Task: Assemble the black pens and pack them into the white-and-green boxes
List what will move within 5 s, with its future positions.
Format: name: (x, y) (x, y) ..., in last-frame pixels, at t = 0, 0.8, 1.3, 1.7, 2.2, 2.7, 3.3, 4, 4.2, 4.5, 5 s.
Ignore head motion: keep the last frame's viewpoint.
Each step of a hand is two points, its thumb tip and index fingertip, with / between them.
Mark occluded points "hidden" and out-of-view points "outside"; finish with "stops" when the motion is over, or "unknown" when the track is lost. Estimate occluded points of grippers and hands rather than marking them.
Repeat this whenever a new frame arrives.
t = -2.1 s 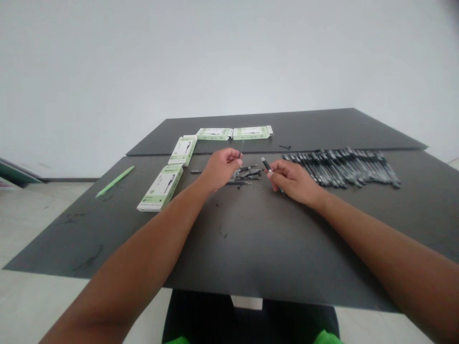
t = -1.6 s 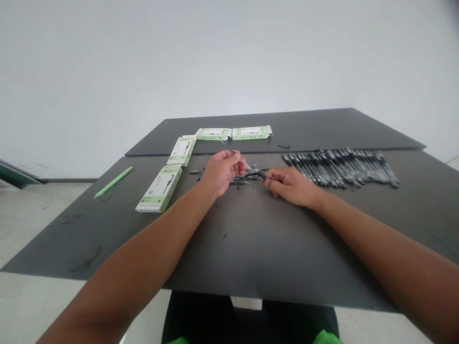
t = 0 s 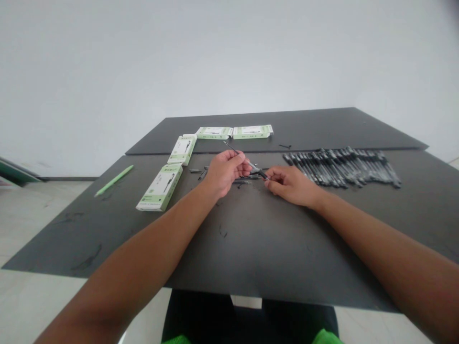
small silver pen tip: hidden hidden hidden hidden hidden (210, 193) (224, 183) (241, 171) (246, 168) (246, 166) (249, 163)
left hand: (248, 154)/(243, 158) (258, 164)/(253, 165) (260, 168)/(258, 166) (260, 167)/(256, 166) (253, 160)/(250, 160) (230, 173)/(228, 175) (210, 198)/(211, 194) (235, 183)/(238, 182) (243, 172)/(245, 171) (247, 166)/(246, 163) (249, 166)/(249, 162)

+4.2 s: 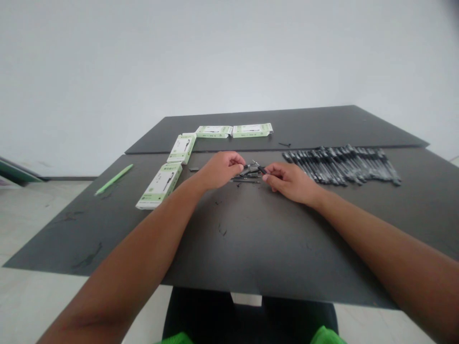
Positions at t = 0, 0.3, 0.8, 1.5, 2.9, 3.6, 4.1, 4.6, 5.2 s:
left hand: (242, 170)/(244, 169) (246, 165)/(246, 161) (248, 164)/(248, 160) (250, 167)/(251, 164) (253, 170)/(252, 167) stops

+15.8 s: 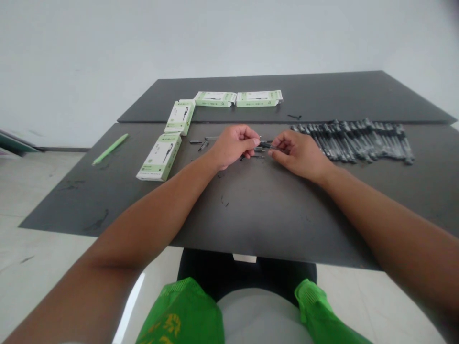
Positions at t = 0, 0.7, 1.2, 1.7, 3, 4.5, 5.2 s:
small silver pen tip: (260, 143) (259, 143) (258, 141) (261, 134) (263, 132) hidden hidden
left hand: (263, 143)/(257, 142) (263, 142)/(258, 141) (259, 131)/(254, 133) (238, 129)/(241, 126) (253, 144)/(253, 146) (254, 130)/(253, 134) (257, 135)/(257, 139)
right hand: (268, 154)/(274, 151) (269, 150)/(274, 155) (269, 150)/(273, 153) (272, 146)/(277, 150) (275, 143)/(280, 148) (271, 147)/(275, 151) (272, 149)/(275, 151)

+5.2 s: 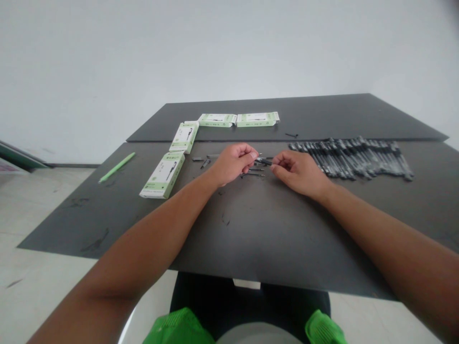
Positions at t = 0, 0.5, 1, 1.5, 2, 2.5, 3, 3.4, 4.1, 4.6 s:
black pen barrel: (273, 163) (273, 164) (273, 164) (273, 164) (274, 164) (274, 164) (274, 165) (274, 164) (289, 147) (313, 141)
clear and black pen cap: (258, 160) (259, 160) (259, 160) (260, 160) (260, 160) (260, 160) (261, 161) (262, 160) (276, 140) (305, 130)
right hand: (272, 168)/(274, 170) (272, 169)/(274, 170) (272, 169)/(275, 170) (273, 169)/(275, 170) (273, 170)/(275, 170) (273, 170)/(275, 170) (274, 170)/(276, 170) (273, 168)/(276, 170) (288, 152)/(290, 154) (309, 144)/(311, 141)

